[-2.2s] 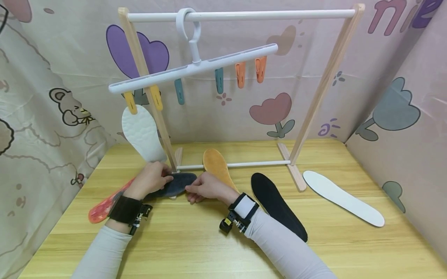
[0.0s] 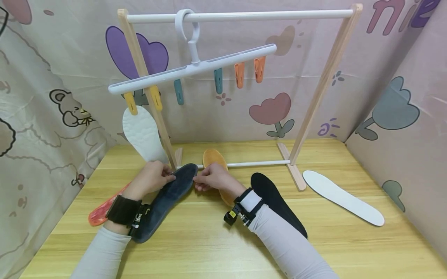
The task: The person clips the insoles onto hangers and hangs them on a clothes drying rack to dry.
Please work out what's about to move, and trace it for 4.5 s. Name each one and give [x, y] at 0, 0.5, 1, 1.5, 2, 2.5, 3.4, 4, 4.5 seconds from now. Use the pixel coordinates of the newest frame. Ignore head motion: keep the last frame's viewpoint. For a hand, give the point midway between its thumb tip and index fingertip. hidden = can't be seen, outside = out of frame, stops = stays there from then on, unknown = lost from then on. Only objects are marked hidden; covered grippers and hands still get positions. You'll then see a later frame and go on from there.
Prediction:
dark gray fuzzy insole: [165, 201] [169, 203] [173, 203] [176, 203] [178, 203] [180, 202] [188, 200] stops
right hand: [196, 184] [197, 182] [198, 179] [198, 177] [200, 177] [200, 177] [201, 173] [202, 170] [201, 169]

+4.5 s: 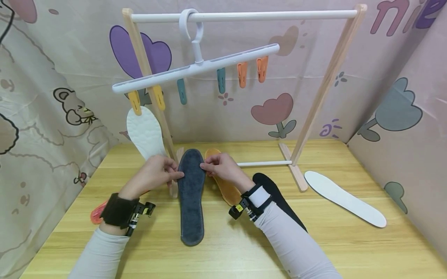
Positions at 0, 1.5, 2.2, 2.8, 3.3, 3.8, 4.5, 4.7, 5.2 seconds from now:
dark gray fuzzy insole: [191, 197] [189, 192] [183, 185] [179, 175] [176, 168] [174, 166] [173, 164] stops
left hand: [181, 178] [177, 174] [173, 168] [168, 160] [164, 155] [161, 152] [159, 150] stops
right hand: [203, 169] [201, 164] [197, 157] [192, 148] [184, 132] [170, 113] [163, 95] [160, 91] [156, 87]

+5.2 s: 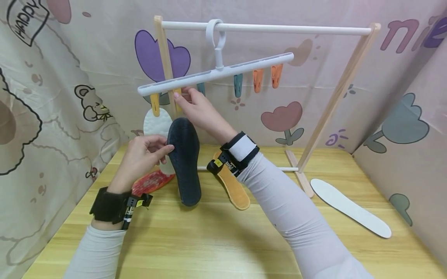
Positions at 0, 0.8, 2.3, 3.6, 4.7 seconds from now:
dark gray fuzzy insole: [186, 161] [187, 160] [187, 157] [188, 154] [187, 150]
right hand: [177, 89] [179, 93] [178, 96] [176, 98] [177, 100]

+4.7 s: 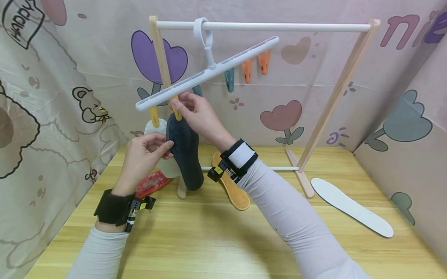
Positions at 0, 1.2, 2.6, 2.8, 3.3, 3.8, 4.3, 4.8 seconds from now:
left hand: [173, 143] [170, 143] [174, 147] [176, 149] [172, 156] [167, 164] [159, 173] [154, 175]
right hand: [175, 100] [185, 110] [192, 137] [189, 145] [182, 161] [177, 173] [174, 182] [171, 185]

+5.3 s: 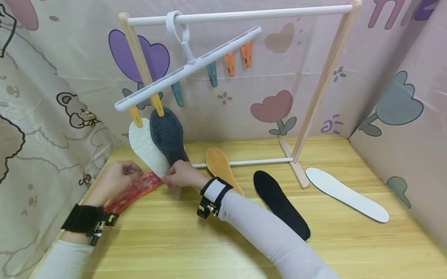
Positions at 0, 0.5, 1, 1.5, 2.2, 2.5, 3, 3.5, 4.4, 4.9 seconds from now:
red patterned insole: [133, 193] [135, 191] [136, 190] [136, 190] [138, 189] [137, 190] [137, 194] [138, 207] [150, 212] [153, 213]
left hand: [142, 176] [143, 175] [143, 176] [142, 176] [144, 177] [145, 179] [144, 182] [143, 188] [142, 198] [140, 202]
right hand: [164, 184] [165, 185] [163, 186] [161, 188] [160, 188] [160, 188] stops

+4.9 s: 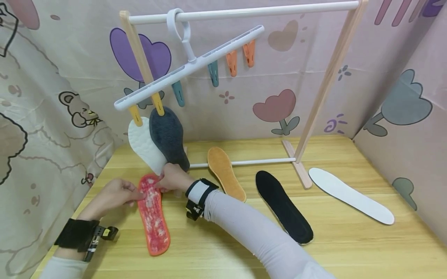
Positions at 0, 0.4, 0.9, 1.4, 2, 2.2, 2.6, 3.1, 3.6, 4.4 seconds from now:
red patterned insole: [153, 215] [156, 215] [154, 216] [155, 215] [155, 211] [156, 210] [159, 207] [168, 198] [179, 185] [190, 174]
left hand: [141, 201] [142, 203] [138, 204] [139, 203] [138, 200] [139, 200] [142, 196] [154, 188] [166, 177] [178, 166]
right hand: [158, 189] [156, 189] [155, 190] [157, 188] [156, 184] [156, 183] [161, 179] [173, 173] [186, 163] [199, 151]

